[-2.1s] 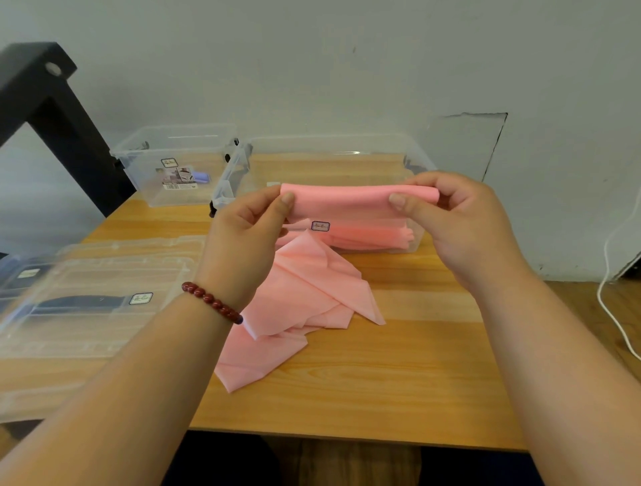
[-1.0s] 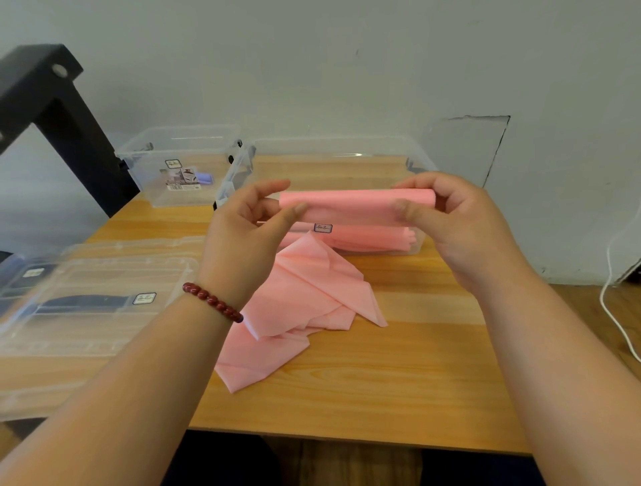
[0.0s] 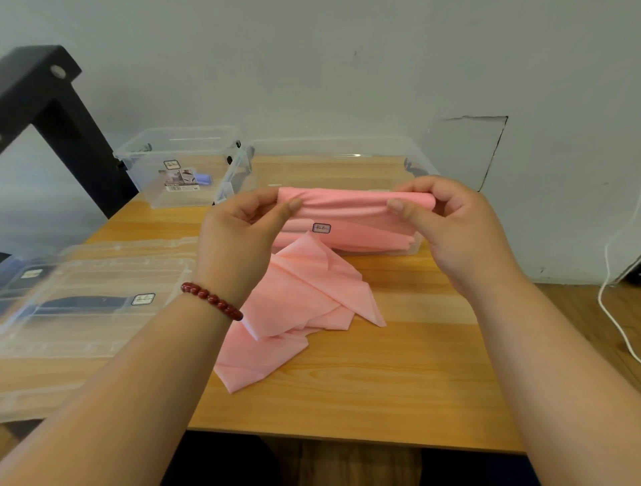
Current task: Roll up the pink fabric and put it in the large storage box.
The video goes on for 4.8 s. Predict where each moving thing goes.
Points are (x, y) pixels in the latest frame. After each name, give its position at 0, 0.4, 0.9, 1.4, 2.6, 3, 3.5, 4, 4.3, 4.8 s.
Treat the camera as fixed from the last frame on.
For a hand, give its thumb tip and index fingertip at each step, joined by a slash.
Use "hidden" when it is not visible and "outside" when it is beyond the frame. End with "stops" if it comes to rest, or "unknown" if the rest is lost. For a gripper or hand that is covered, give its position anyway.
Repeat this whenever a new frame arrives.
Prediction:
pink fabric strip: (357, 211) (357, 208) (349, 211) (358, 201) (364, 199) (366, 203) (364, 203) (368, 199) (366, 204) (371, 202)
left hand: (295, 197)/(297, 191) (300, 193)/(298, 190) (296, 196)/(293, 180) (292, 180)/(292, 175) (295, 172)/(300, 163) (308, 188)/(293, 149) (301, 178)/(307, 173) (309, 184)/(307, 180) (303, 176)/(304, 162) (307, 178)/(308, 163)
right hand: (389, 197)/(392, 194) (391, 189)/(392, 181) (385, 200)/(383, 176) (402, 176)/(401, 186) (399, 185)/(405, 165) (403, 187)/(408, 169) (409, 171)/(413, 159) (409, 179)/(413, 171) (403, 187)/(406, 170) (418, 168)/(416, 171)

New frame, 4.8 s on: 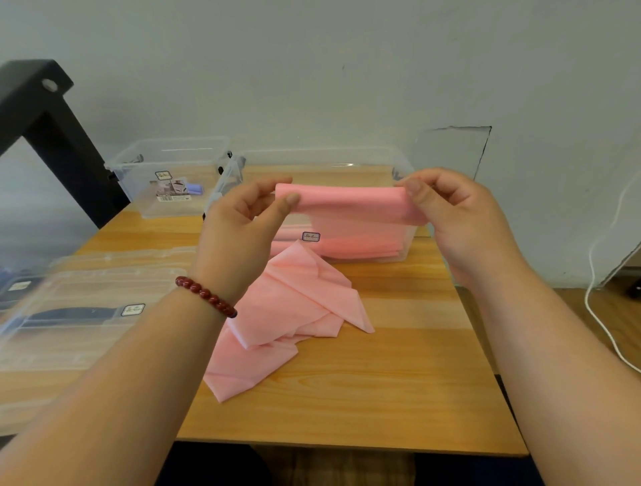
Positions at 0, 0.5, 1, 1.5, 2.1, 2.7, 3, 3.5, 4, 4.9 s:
left hand: (293, 190)/(294, 175) (299, 192)/(298, 175) (286, 186)/(289, 173) (282, 182)/(292, 188) (288, 184)/(292, 174) (295, 192)/(295, 176) (287, 186)/(290, 183) (293, 193)/(290, 178) (300, 195)/(290, 164) (293, 183)/(294, 179)
right hand: (398, 179)/(397, 182) (403, 183)/(405, 180) (394, 185)/(388, 178) (385, 190)/(390, 170) (382, 188)/(390, 162) (397, 173)/(397, 179) (381, 207)/(386, 179) (389, 184)/(393, 177) (390, 171)/(386, 202) (393, 172)/(387, 201)

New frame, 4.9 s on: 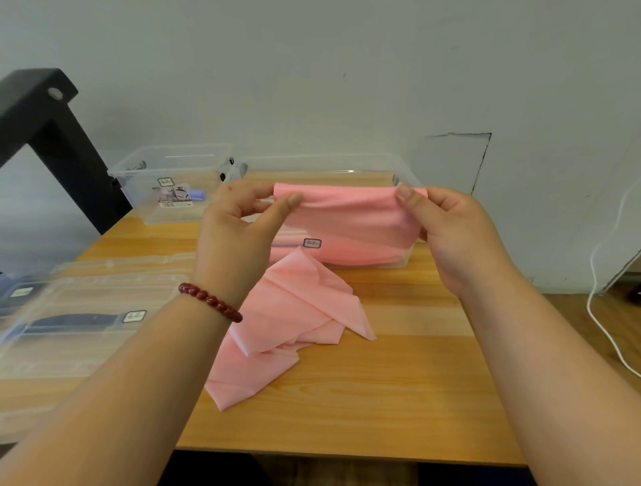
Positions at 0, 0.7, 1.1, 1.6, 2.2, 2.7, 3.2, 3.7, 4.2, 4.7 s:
left hand: (295, 191)/(296, 188) (298, 195)/(294, 188) (301, 204)/(291, 179) (300, 204)/(288, 174) (297, 201)/(292, 181) (300, 209)/(293, 191) (302, 210)/(298, 178) (291, 196)/(292, 178) (296, 204)/(294, 186) (302, 203)/(292, 164)
right hand: (394, 180)/(388, 209) (388, 194)/(393, 175) (389, 193)/(389, 197) (387, 195)/(390, 197) (380, 205)/(384, 195) (379, 207)/(386, 194) (385, 197)/(393, 183) (383, 201)/(390, 178) (379, 209)/(388, 184) (394, 189)/(401, 174)

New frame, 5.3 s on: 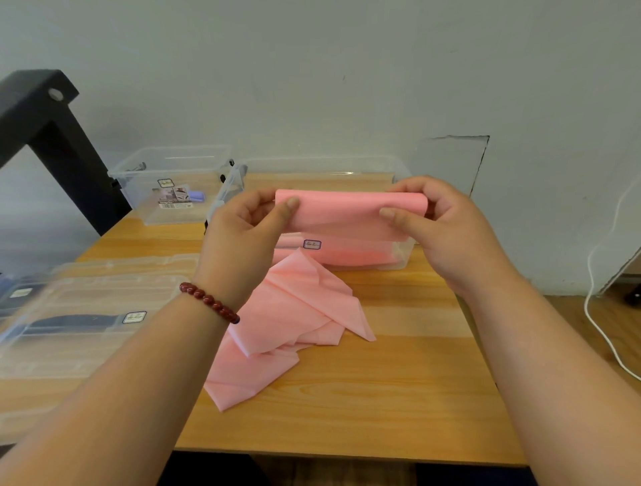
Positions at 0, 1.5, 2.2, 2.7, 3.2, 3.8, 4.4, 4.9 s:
left hand: (291, 196)/(296, 191) (312, 211)/(308, 188) (316, 213)/(310, 186) (312, 206)/(308, 188) (313, 214)/(303, 182) (312, 213)/(302, 183) (311, 214)/(302, 189) (310, 214)/(302, 196)
right hand: (381, 207)/(387, 193) (376, 215)/(388, 199) (382, 219)/(390, 201) (382, 218)/(389, 204) (382, 215)/(392, 203) (383, 210)/(390, 200) (379, 212)/(381, 217) (374, 216)/(376, 212)

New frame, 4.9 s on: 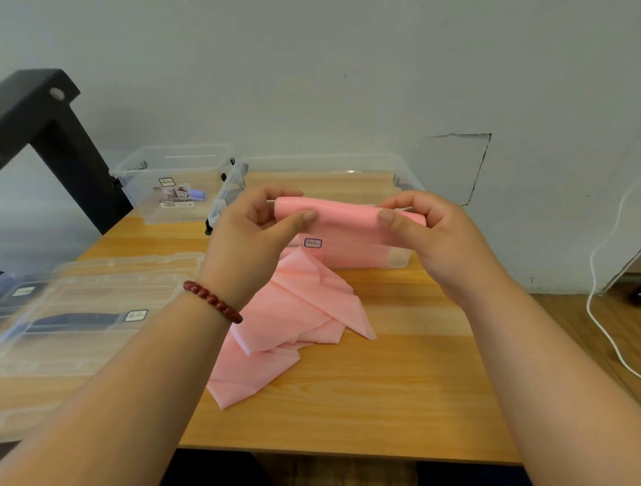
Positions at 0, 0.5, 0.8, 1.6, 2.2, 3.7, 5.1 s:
pink fabric strip: (348, 228) (345, 231) (347, 231) (343, 227) (337, 227) (337, 268) (341, 252)
left hand: (311, 212)/(302, 194) (308, 215)/(301, 204) (312, 222)/(304, 202) (312, 222)/(305, 198) (311, 218)/(306, 204) (310, 219)/(299, 195) (306, 220)/(301, 209)
right hand: (375, 214)/(377, 210) (365, 231)/(379, 211) (372, 220)/(379, 222) (369, 223)/(377, 224) (362, 231)/(371, 214) (367, 217)/(376, 221) (364, 217)/(374, 208)

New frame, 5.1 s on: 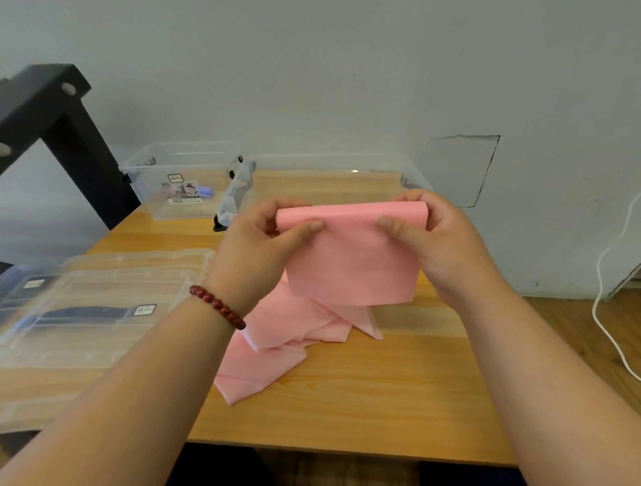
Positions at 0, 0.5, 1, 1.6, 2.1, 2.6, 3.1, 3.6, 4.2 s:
pink fabric strip: (352, 251) (353, 243) (351, 238) (343, 234) (341, 232) (337, 231) (326, 227) (303, 218) (294, 182)
left hand: (317, 218)/(312, 207) (313, 218)/(312, 208) (314, 219)/(309, 199) (312, 220)/(302, 203) (310, 220)/(304, 204) (313, 232)/(304, 209) (300, 227)/(296, 211) (275, 213)/(273, 194) (226, 167)/(241, 166)
right hand: (376, 216)/(386, 207) (374, 214)/(388, 202) (373, 213)/(385, 209) (371, 214)/(377, 208) (366, 226)/(373, 213) (364, 230)/(367, 209) (349, 231)/(350, 203) (329, 217)/(329, 201) (317, 181)/(318, 167)

